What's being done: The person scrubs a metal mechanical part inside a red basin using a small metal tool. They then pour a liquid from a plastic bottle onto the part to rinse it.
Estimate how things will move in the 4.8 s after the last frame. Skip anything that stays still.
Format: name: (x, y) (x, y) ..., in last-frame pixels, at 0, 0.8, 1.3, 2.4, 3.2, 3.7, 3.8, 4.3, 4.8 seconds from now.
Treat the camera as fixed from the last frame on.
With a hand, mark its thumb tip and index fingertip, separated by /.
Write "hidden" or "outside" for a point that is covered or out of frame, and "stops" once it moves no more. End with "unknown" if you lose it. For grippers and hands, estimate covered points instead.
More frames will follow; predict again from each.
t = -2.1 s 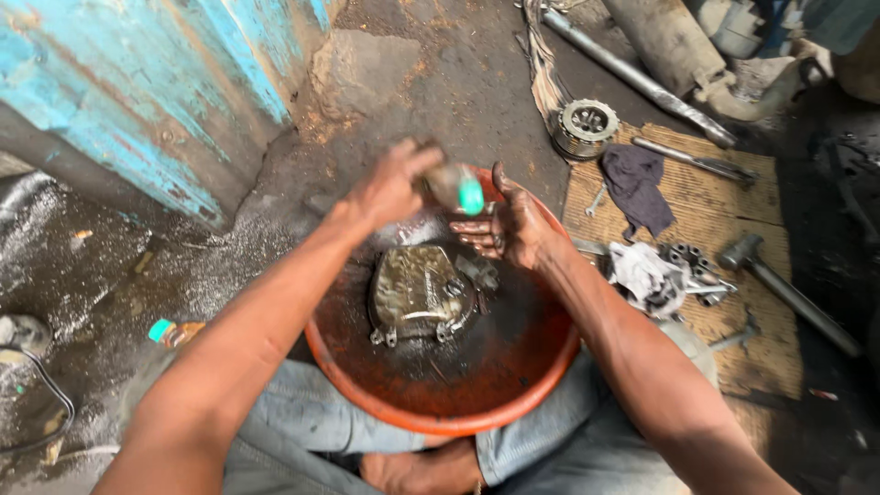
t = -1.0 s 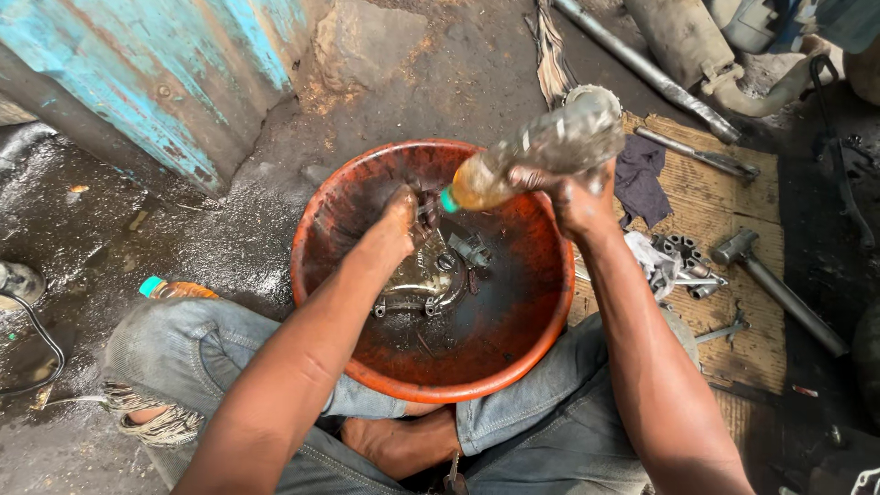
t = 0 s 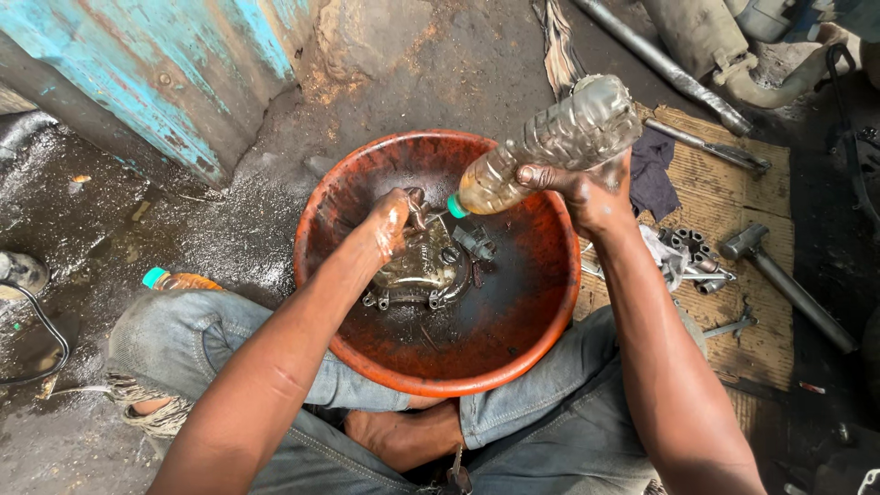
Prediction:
clear plastic bottle with green cap: (550, 146) (556, 138) (555, 142) (563, 140) (559, 138) (552, 136) (557, 141) (568, 128) (571, 129)
left hand: (415, 194)/(419, 201) (359, 167)/(379, 185) (385, 178)/(387, 183) (426, 228)/(428, 228) (403, 261)/(404, 257) (409, 257)/(400, 257) (414, 250)/(397, 250) (424, 250)/(435, 231) (419, 248)/(407, 247)
right hand: (526, 170)/(560, 117) (553, 165)/(562, 108) (528, 162)/(564, 107) (539, 160)/(576, 108) (530, 165)/(569, 106) (520, 162)/(550, 115) (522, 166)/(557, 109) (547, 152)/(576, 106) (540, 155)/(569, 117)

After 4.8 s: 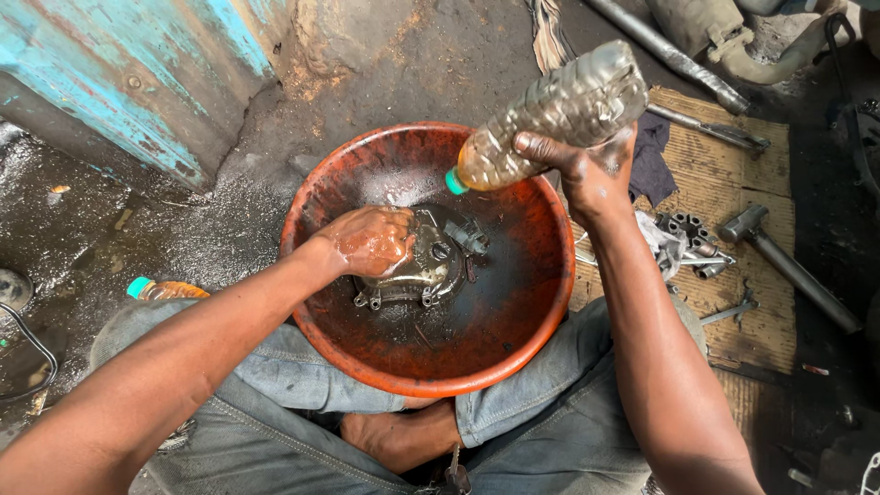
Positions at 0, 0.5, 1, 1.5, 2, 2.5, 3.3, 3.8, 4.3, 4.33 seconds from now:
clear plastic bottle with green cap: (554, 118) (549, 119) (538, 131) (542, 121) (547, 118) (539, 127) (527, 138) (535, 125) (528, 124) (528, 129)
left hand: (406, 247)/(394, 246) (394, 224)/(395, 216) (389, 200)/(394, 211) (389, 206)/(392, 213) (379, 208)/(366, 214) (385, 202)/(370, 215) (341, 157)/(408, 179) (370, 152)/(445, 189) (398, 194)/(412, 199) (393, 188)/(410, 199)
right hand: (522, 147)/(552, 105) (523, 147)/(567, 88) (508, 158)/(546, 93) (511, 153)/(547, 98) (514, 150)/(544, 102) (503, 159)/(536, 109) (492, 171)/(527, 108) (509, 157)/(549, 102) (492, 160)/(525, 110) (491, 164)/(525, 109)

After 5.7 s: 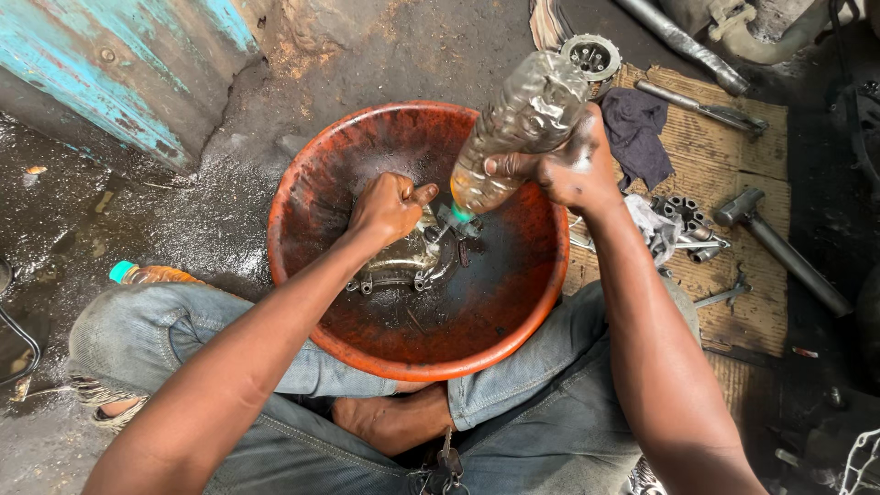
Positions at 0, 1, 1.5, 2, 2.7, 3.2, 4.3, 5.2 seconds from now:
clear plastic bottle with green cap: (520, 133) (547, 102) (545, 106) (552, 105) (554, 102) (563, 97) (555, 103) (571, 94)
silver metal engine cover: (401, 246) (428, 219) (439, 222) (443, 223) (441, 222) (438, 222) (431, 220) (423, 222)
left hand: (426, 200)/(408, 213) (393, 210)/(401, 200) (430, 205)/(430, 205) (420, 214)/(439, 192) (408, 225)/(445, 188) (448, 202)/(438, 206) (425, 205)/(419, 205) (405, 211)/(400, 206)
right hand: (491, 166)/(519, 117) (514, 139)/(547, 87) (509, 145)/(547, 89) (511, 146)/(551, 88) (517, 144)/(566, 79) (525, 136)/(568, 76) (536, 140)/(559, 77) (533, 130)/(569, 79)

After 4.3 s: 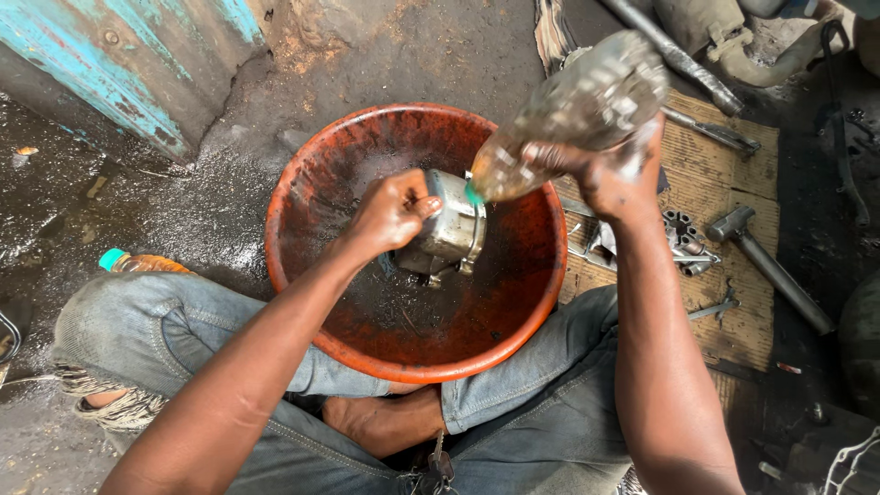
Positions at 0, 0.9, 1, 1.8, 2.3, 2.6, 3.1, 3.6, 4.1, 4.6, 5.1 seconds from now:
clear plastic bottle with green cap: (572, 117) (588, 108) (581, 120) (600, 89) (601, 97) (596, 117) (566, 131) (567, 128) (551, 128) (592, 109) (608, 108)
silver metal engine cover: (439, 226) (431, 227) (430, 229) (434, 223) (434, 226) (435, 227) (438, 226) (434, 223) (439, 224) (438, 188) (444, 189)
left hand: (431, 210)/(426, 210) (411, 215)/(406, 210) (420, 214)/(411, 201) (415, 214)/(422, 202) (410, 221)/(408, 214) (421, 221)/(414, 212) (427, 211)/(424, 199) (426, 208)/(415, 201) (409, 214)/(421, 196) (414, 160)/(400, 161) (431, 162)/(418, 150)
right hand: (552, 152)/(577, 91) (550, 142)/(585, 93) (565, 160)/(587, 95) (566, 120)/(642, 97) (563, 127)/(643, 88) (583, 130)/(586, 103) (528, 156)/(574, 106) (553, 149)/(559, 106) (516, 166)/(550, 116) (563, 134)/(646, 76) (604, 143)/(635, 86)

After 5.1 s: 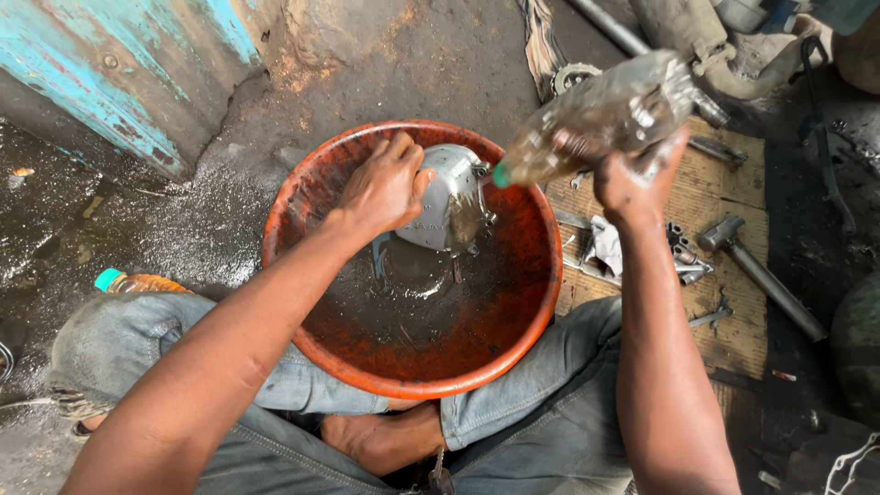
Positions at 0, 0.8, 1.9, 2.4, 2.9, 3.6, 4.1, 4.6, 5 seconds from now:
clear plastic bottle with green cap: (600, 118) (564, 120) (580, 110) (598, 114) (589, 113) (564, 131) (542, 133) (560, 131) (576, 119)
silver metal engine cover: (441, 199) (440, 190) (449, 203) (442, 204) (437, 207) (429, 194) (421, 184) (398, 197) (388, 207)
left hand: (428, 173)/(415, 162) (438, 184)/(419, 169) (457, 247)/(440, 161) (432, 248)/(425, 159) (421, 253)/(426, 149) (415, 224)/(405, 132) (427, 207)/(428, 139) (389, 234)/(374, 121) (373, 249)/(362, 150)
right hand: (597, 153)/(625, 97) (529, 133)/(606, 90) (548, 133)/(593, 106) (603, 138)/(644, 88) (577, 136)/(633, 95) (546, 142)/(620, 99) (514, 149)/(572, 102) (557, 144)/(628, 99) (562, 133)/(623, 102)

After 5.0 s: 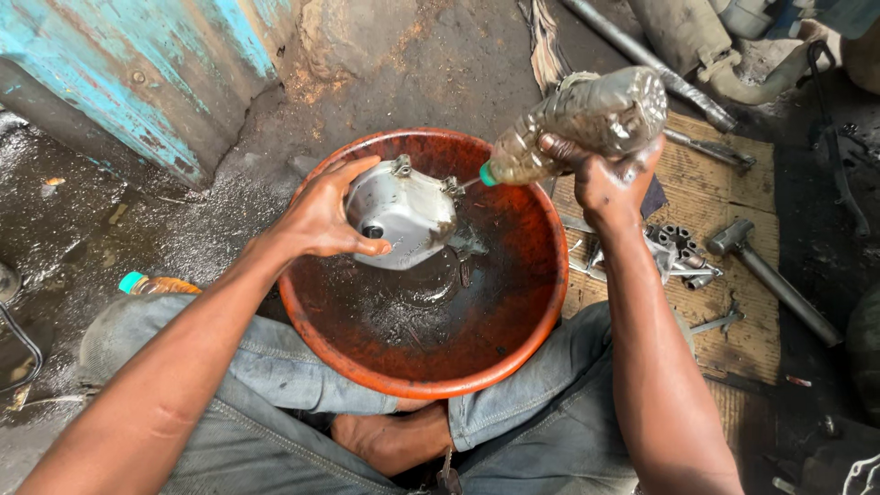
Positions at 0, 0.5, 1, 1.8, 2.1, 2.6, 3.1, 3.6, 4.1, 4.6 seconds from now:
clear plastic bottle with green cap: (579, 127) (579, 126) (572, 126) (571, 131) (590, 119) (579, 125) (568, 137) (533, 144) (520, 158) (498, 172)
silver metal engine cover: (399, 213) (394, 218) (385, 216) (386, 230) (385, 217) (380, 213) (384, 209) (396, 209) (392, 212) (388, 205)
left hand: (384, 253)/(374, 159) (374, 247)/(353, 166) (386, 232)/(344, 168) (354, 216)/(339, 183) (332, 185)/(345, 211) (326, 178)/(348, 218) (331, 174)/(342, 216) (358, 180)/(357, 200) (363, 186)/(363, 202) (368, 183)/(363, 197)
right hand: (565, 141)/(624, 110) (580, 144)/(633, 102) (544, 149)/(612, 109) (575, 154)/(604, 100) (568, 138)/(626, 97) (584, 145)/(605, 100) (553, 162)/(587, 108) (543, 154)/(555, 116) (530, 163)/(526, 129) (524, 196)/(543, 147)

